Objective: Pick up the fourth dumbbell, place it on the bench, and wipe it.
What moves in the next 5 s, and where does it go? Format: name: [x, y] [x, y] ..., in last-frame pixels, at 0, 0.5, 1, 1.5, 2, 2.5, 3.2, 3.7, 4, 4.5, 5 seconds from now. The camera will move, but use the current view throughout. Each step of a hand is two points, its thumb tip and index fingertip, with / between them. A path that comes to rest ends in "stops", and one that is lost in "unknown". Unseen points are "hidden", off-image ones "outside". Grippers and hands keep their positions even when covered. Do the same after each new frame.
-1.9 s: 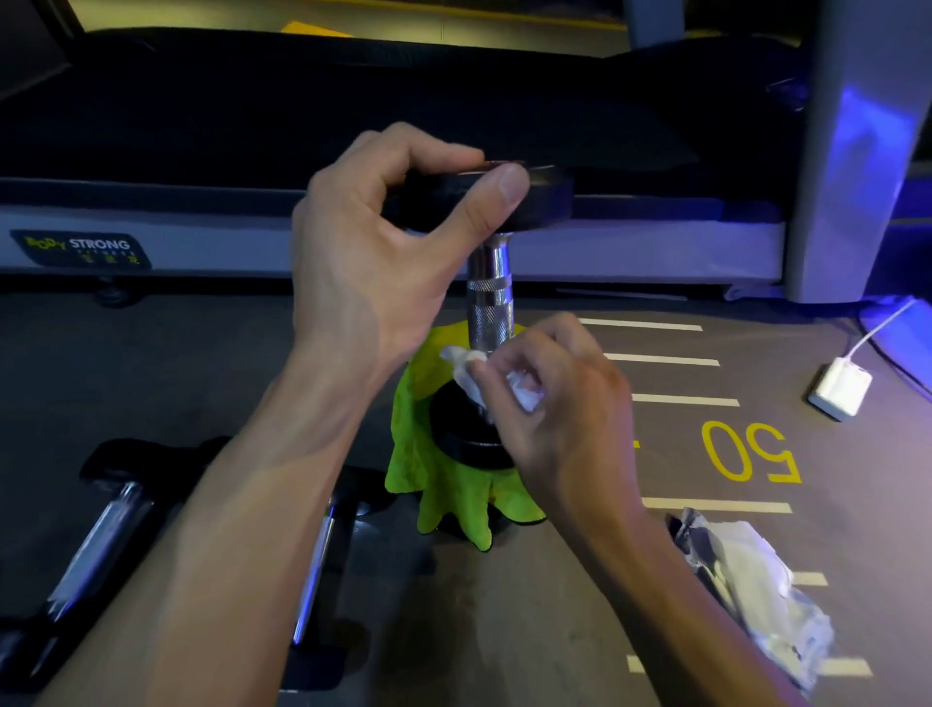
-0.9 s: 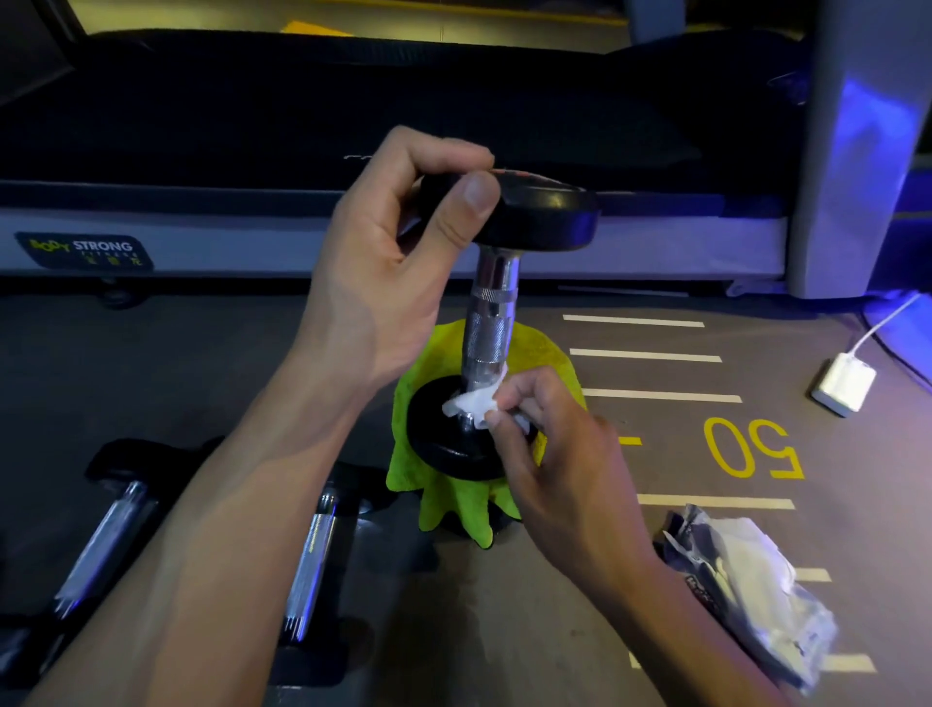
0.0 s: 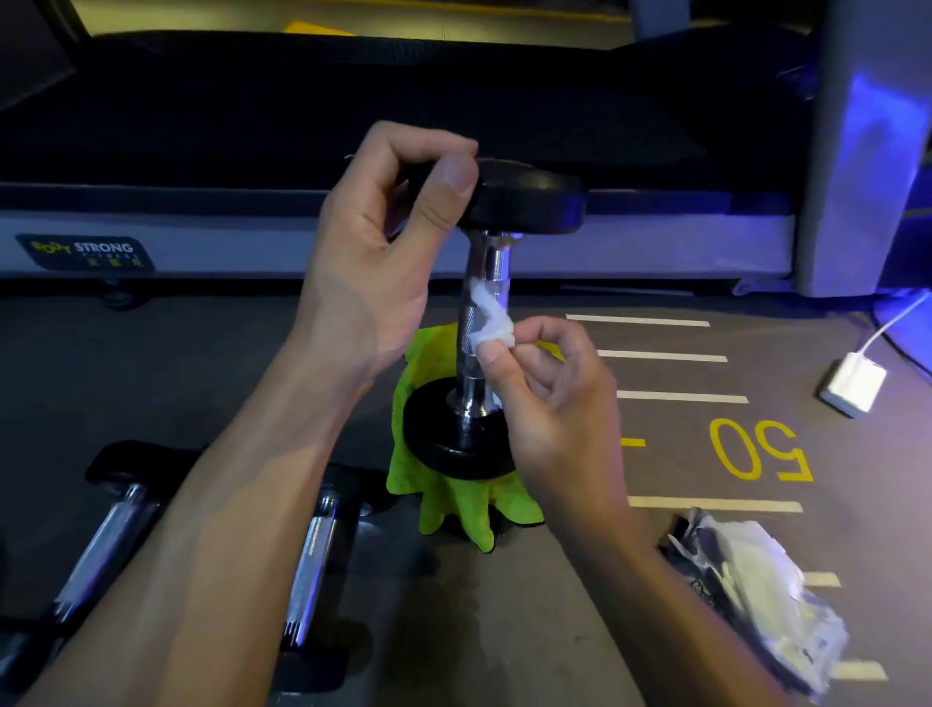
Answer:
black dumbbell with chrome handle: [484, 306] [475, 319] [514, 325] [484, 304] [475, 305] [468, 287] [453, 271] [482, 309] [468, 308] [480, 313] [483, 311]
crumpled white wet wipe: [491, 324] [492, 329] [551, 285] [500, 270] [489, 238] [525, 223] [499, 226] [559, 228] [515, 322] [518, 344] [511, 363]
left hand: [457, 166]/[467, 168] [453, 179]/[460, 168] [528, 234]/[511, 177] [449, 183]/[457, 154] [449, 177]/[457, 149] [456, 182]/[461, 153] [458, 195]/[462, 164] [447, 190]/[455, 168] [422, 185]/[437, 168] [445, 189]/[453, 169] [451, 177]/[451, 160]
right hand: [488, 344]/[510, 343] [478, 306]/[499, 306] [523, 277]/[536, 263] [517, 240]/[496, 247] [497, 231]/[473, 252] [508, 233]/[473, 273] [426, 286]/[443, 235] [540, 231]/[523, 292] [500, 341]/[494, 390] [512, 340]/[525, 414] [520, 369]/[535, 412]

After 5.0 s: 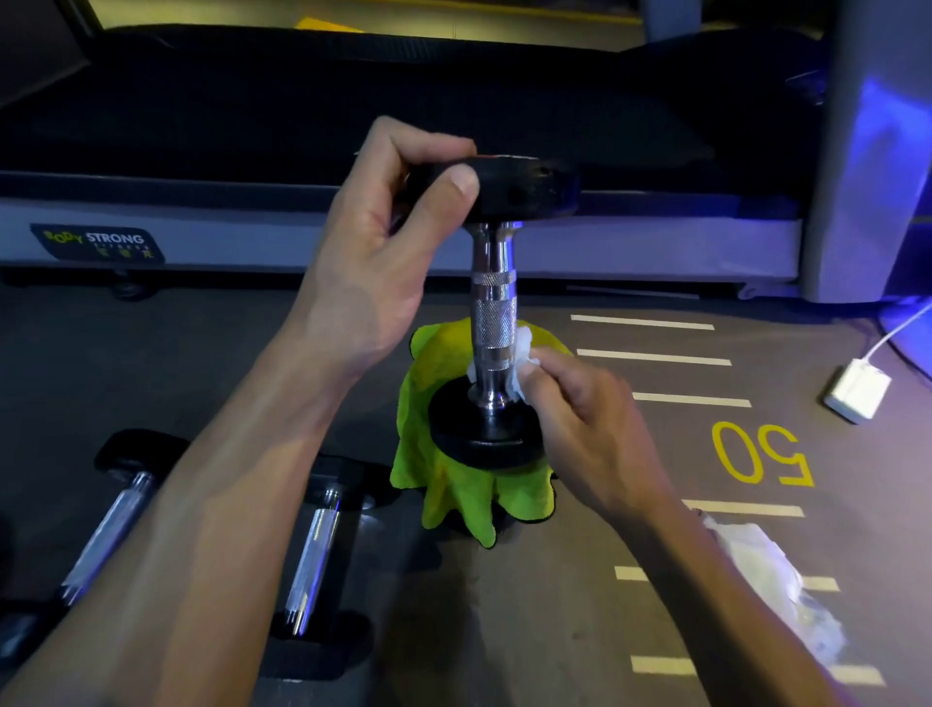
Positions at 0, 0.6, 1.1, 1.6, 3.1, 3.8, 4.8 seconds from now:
black dumbbell with chrome handle: [494, 306] [498, 307] [495, 312] [498, 311] [510, 313] [509, 318] [510, 324]
crumpled white wet wipe: [518, 359] [572, 365] [562, 348] [547, 341] [508, 375] [556, 341] [560, 359]
left hand: [467, 173]/[467, 157] [474, 180]/[474, 160] [470, 186]/[467, 167] [474, 182]/[470, 165] [520, 176]/[494, 171] [516, 191]/[491, 178] [531, 193]/[502, 173]
right hand: [528, 365]/[541, 408] [601, 346]/[581, 379] [548, 338]/[545, 323] [563, 296]/[587, 363] [501, 394]/[527, 370] [552, 353]/[537, 391] [577, 377]/[592, 391]

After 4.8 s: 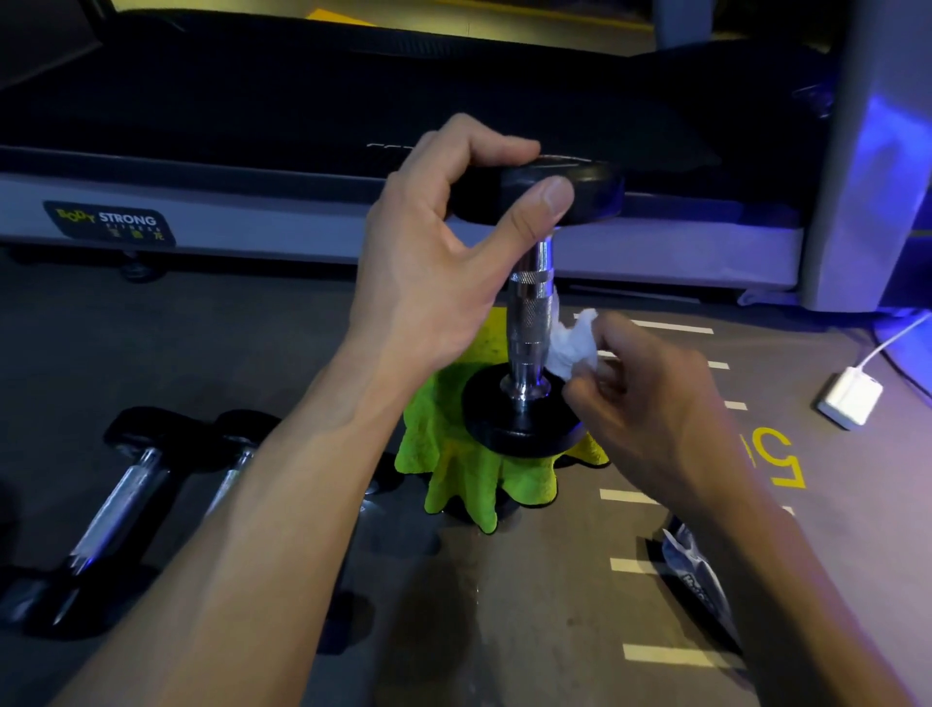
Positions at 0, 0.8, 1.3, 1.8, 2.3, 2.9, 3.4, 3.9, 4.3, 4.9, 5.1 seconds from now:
black dumbbell with chrome handle: [530, 306] [531, 304] [534, 294] [533, 304] [542, 303] [534, 301] [531, 296] [527, 282] [532, 311] [535, 297] [535, 297]
crumpled white wet wipe: [572, 346] [549, 356] [543, 322] [527, 368] [534, 344] [553, 299] [578, 260] [571, 248] [554, 239] [540, 360] [553, 351]
left hand: [557, 182]/[531, 162] [557, 180]/[530, 160] [563, 177]/[535, 160] [564, 179]/[536, 163] [581, 183]/[555, 158] [567, 179]/[544, 157] [571, 182]/[553, 161] [556, 180]/[536, 161] [549, 184]/[536, 155] [558, 182]/[537, 163] [568, 176]/[540, 161]
right hand: [588, 364]/[603, 376] [555, 370]/[546, 422] [503, 335]/[546, 305] [496, 387]/[523, 369] [499, 355]/[507, 328] [533, 290]/[513, 297] [549, 245]/[527, 246] [536, 236]/[528, 198] [501, 238]/[506, 278] [519, 360]/[520, 362] [535, 346]/[524, 356]

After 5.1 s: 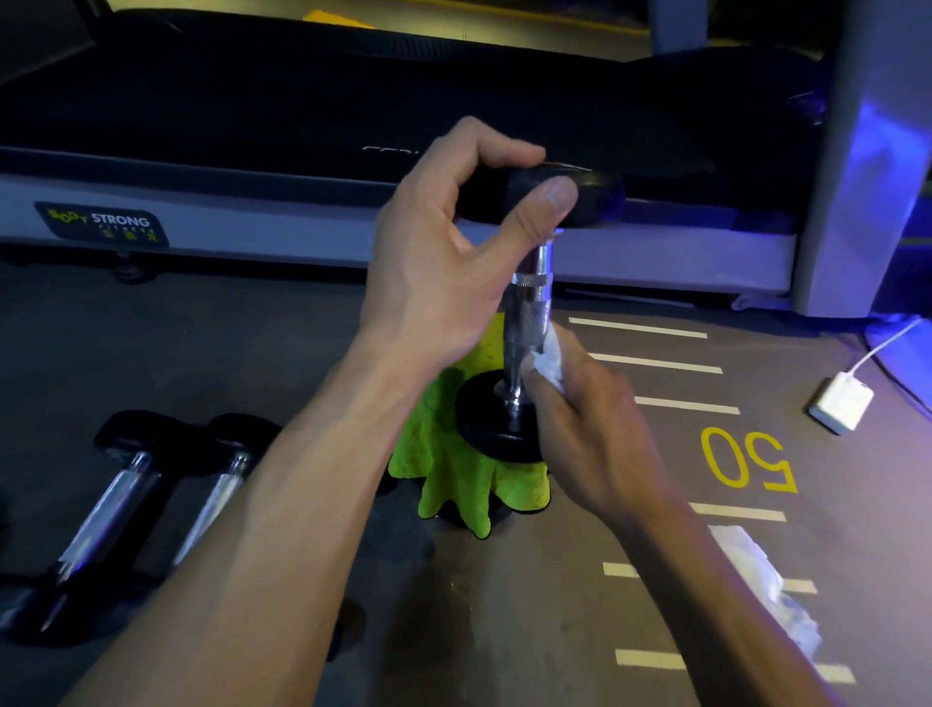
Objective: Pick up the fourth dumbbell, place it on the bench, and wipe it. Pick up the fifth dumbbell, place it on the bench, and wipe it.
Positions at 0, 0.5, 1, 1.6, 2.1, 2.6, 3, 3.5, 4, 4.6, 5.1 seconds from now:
black dumbbell with chrome handle: [527, 306] [538, 318] [528, 308] [521, 306] [510, 307] [228, 436] outside outside outside outside hidden
black dumbbell with chrome handle: hidden hidden hidden hidden hidden hidden outside outside outside [143, 484] [531, 303]
crumpled white wet wipe: [546, 359] [457, 435] [605, 339] [496, 332] [535, 373] [301, 525] [179, 699] outside outside [380, 542] [623, 439]
left hand: [561, 187]/[533, 171] [594, 190]/[561, 173] [561, 186]/[532, 172] [535, 187]/[512, 171] [530, 310]/[526, 336] [202, 445]/[211, 473] outside outside outside [145, 430]/[176, 408] [537, 271]/[527, 258]
right hand: [528, 354]/[518, 363] [475, 452]/[460, 404] [590, 331]/[535, 330] [511, 319]/[502, 350] [521, 367]/[481, 356] [318, 511]/[267, 514] [198, 681]/[167, 675] outside outside [384, 555]/[376, 527] [621, 450]/[614, 444]

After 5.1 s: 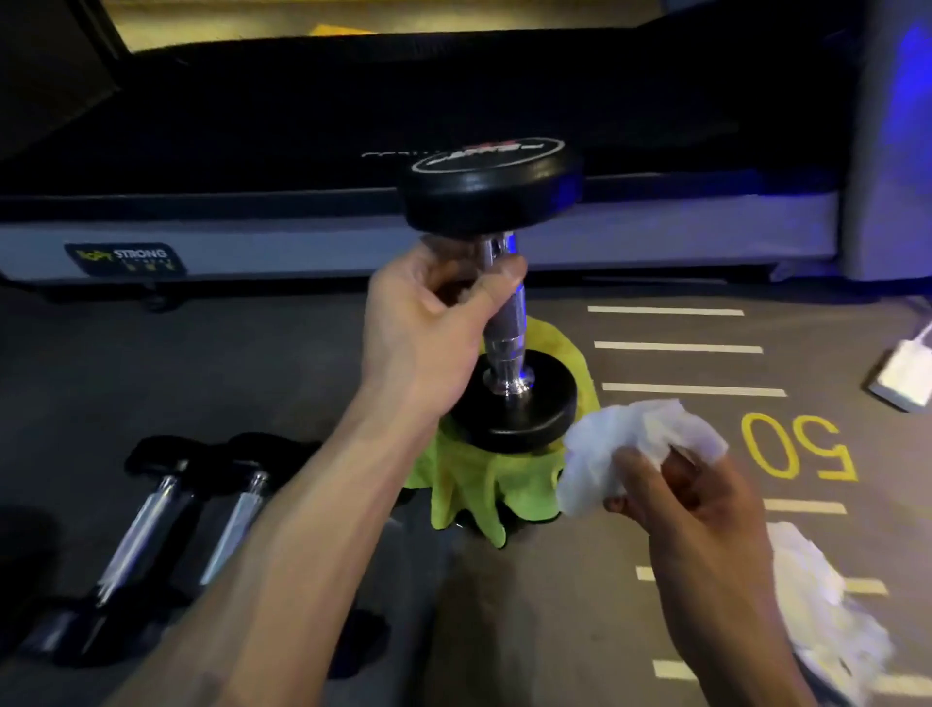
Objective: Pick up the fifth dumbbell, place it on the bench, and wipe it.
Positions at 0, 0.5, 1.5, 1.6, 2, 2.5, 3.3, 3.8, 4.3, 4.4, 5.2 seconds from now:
black dumbbell with chrome handle: [502, 306] [500, 290] [499, 301] [498, 299] [494, 294] [495, 280] [525, 274] [521, 271] [526, 274] [530, 274] [528, 282]
crumpled white wet wipe: [629, 445] [562, 334] [500, 382] [520, 384] [521, 323] [505, 350] [519, 351] [523, 315] [561, 224] [592, 207] [560, 221]
left hand: [515, 268]/[499, 257] [519, 253]/[429, 173] [530, 271]/[474, 146] [531, 268]/[474, 147] [539, 258]/[472, 139] [457, 128]/[483, 125] [548, 131]/[543, 124] [496, 105]/[533, 105] [512, 102]/[543, 104] [524, 102]/[550, 109] [527, 112]/[553, 109]
right hand: [628, 457]/[619, 451] [569, 349]/[552, 318] [488, 372]/[499, 383] [494, 372]/[515, 385] [525, 325]/[533, 326] [494, 337]/[500, 340] [519, 350]/[509, 350] [509, 320]/[508, 305] [566, 213]/[582, 205] [591, 201]/[606, 191] [563, 234]/[569, 224]

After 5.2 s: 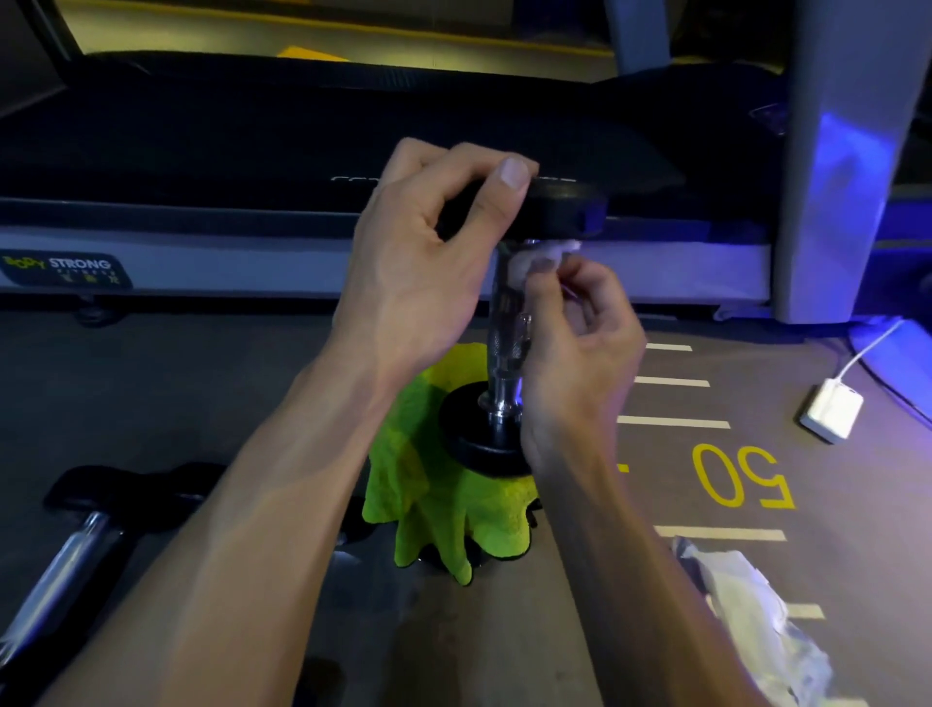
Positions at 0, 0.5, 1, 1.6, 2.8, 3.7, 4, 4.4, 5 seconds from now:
black dumbbell with chrome handle: [510, 324] [503, 330] [489, 326] [478, 323] [501, 333] [515, 332] [514, 328] stops
crumpled white wet wipe: [536, 262] [516, 267] [488, 312] [489, 390] [499, 410] [475, 385] [473, 386] [492, 361] [533, 288]
left hand: [512, 163]/[535, 162] [495, 165]/[526, 162] [474, 168]/[496, 168] [484, 188]/[473, 181] [533, 200]/[515, 188] [565, 206]/[542, 183] [567, 205]/[543, 180] [551, 191]/[535, 178] [557, 181]/[540, 171]
right hand: [539, 275]/[544, 266] [529, 266]/[532, 270] [487, 314]/[502, 312] [499, 393]/[513, 393] [510, 424]/[485, 425] [486, 392]/[501, 412] [486, 404]/[483, 413] [507, 364]/[497, 363] [511, 281]/[522, 285]

